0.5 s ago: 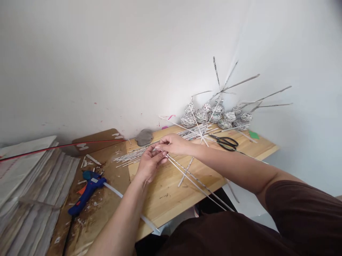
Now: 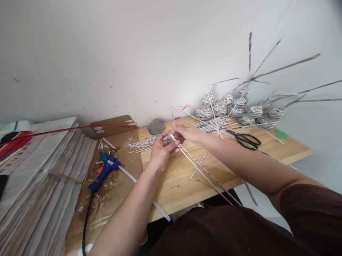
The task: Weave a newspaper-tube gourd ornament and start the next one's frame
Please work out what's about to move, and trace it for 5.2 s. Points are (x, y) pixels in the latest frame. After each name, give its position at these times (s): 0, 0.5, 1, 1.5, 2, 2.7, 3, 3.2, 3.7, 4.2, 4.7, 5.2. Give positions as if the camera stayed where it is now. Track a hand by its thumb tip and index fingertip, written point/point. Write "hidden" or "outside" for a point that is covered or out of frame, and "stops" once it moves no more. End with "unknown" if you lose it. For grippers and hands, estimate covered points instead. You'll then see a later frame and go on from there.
newspaper-tube weaving with long strands: (184, 150) (187, 153) (186, 152) (186, 152) (186, 153) (185, 154) (184, 155) (183, 156) (184, 154) (181, 152) (183, 157) (184, 157)
left hand: (182, 142)/(172, 133) (183, 143)/(174, 136) (182, 143)/(173, 131) (179, 141)/(171, 132) (181, 143)/(174, 135) (178, 139)/(174, 139) (177, 139)/(174, 141) (177, 139)/(174, 141) (178, 139)/(175, 141) (176, 138)/(173, 142) (179, 141)/(175, 144) (179, 144)/(176, 144)
right hand: (169, 125)/(170, 138) (172, 135)/(177, 139) (170, 137)/(175, 139) (170, 137)/(176, 140) (171, 138)/(177, 143) (177, 145)/(179, 145) (177, 145)/(180, 147) (176, 145)/(180, 147) (176, 144)/(179, 147) (172, 142)/(180, 145) (139, 132)/(144, 131) unknown

